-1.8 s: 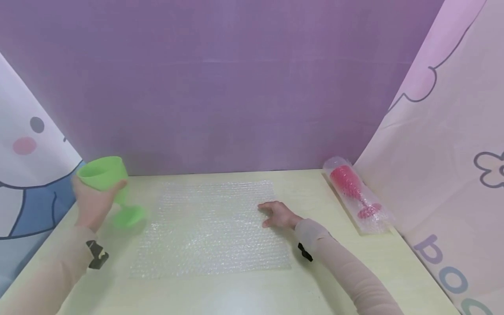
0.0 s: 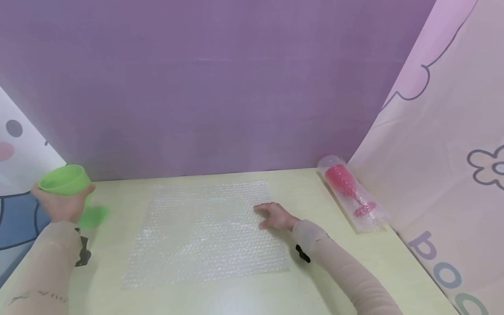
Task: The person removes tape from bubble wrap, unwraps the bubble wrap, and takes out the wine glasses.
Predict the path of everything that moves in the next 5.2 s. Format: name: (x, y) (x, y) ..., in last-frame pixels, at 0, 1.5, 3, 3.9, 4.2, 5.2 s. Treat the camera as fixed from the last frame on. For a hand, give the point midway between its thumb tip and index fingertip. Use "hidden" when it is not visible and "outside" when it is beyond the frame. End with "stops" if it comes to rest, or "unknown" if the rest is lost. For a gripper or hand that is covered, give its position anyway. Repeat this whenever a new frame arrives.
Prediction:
clear bubble wrap sheet: (207, 227) (207, 227) (225, 226) (227, 208) (229, 206) (230, 204)
left hand: (65, 181) (141, 219) (187, 259) (196, 237) (197, 233) (198, 230)

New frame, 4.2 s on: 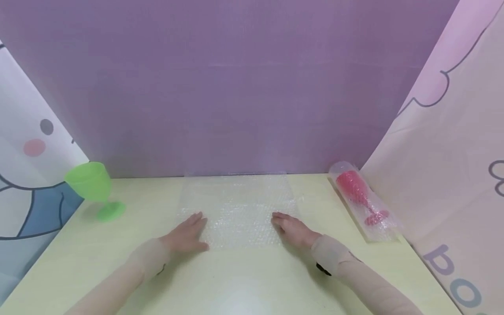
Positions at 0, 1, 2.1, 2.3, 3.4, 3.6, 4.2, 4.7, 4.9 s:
clear bubble wrap sheet: (363, 200) (363, 200) (363, 200) (363, 200) (354, 200) (352, 199) (352, 202) stops
red plastic wine glass: (359, 193) (359, 193) (359, 193) (359, 193) (351, 193) (349, 193) stops
left hand: (204, 231) (205, 229) (206, 224) (210, 228) (216, 239) stops
right hand: (274, 226) (272, 223) (306, 207) (338, 191) (365, 202) (362, 203) (362, 206) (358, 209) (356, 208)

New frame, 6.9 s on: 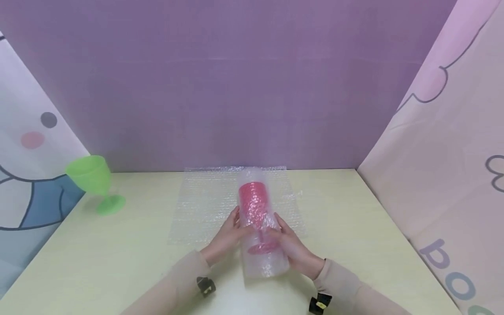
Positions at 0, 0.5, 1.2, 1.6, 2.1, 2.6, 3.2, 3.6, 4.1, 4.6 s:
clear bubble wrap sheet: (258, 224) (246, 230) (241, 230) stops
red plastic wine glass: (256, 213) (245, 219) (240, 219) (239, 219) (240, 219) (240, 219) (239, 219) (240, 219) (241, 219) hidden
left hand: (244, 215) (237, 221) (230, 220) (229, 220) (230, 211) (243, 214) stops
right hand: (269, 222) (256, 230) (249, 229) (250, 228) (248, 228) (249, 228) (252, 221) (250, 213) (246, 217) (247, 217)

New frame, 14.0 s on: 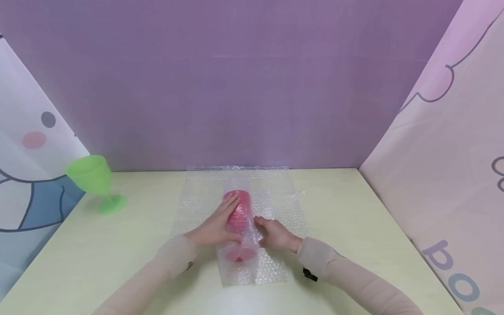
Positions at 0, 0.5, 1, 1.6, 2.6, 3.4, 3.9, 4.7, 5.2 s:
clear bubble wrap sheet: (247, 232) (242, 231) (238, 232) (238, 232) (236, 232) (229, 233) (221, 233) (214, 234) (209, 235)
red plastic wine glass: (239, 220) (233, 220) (226, 221) (225, 221) stops
left hand: (239, 218) (229, 216) (217, 218) (228, 245) (219, 246) (185, 247) (169, 245) (151, 237) (130, 236)

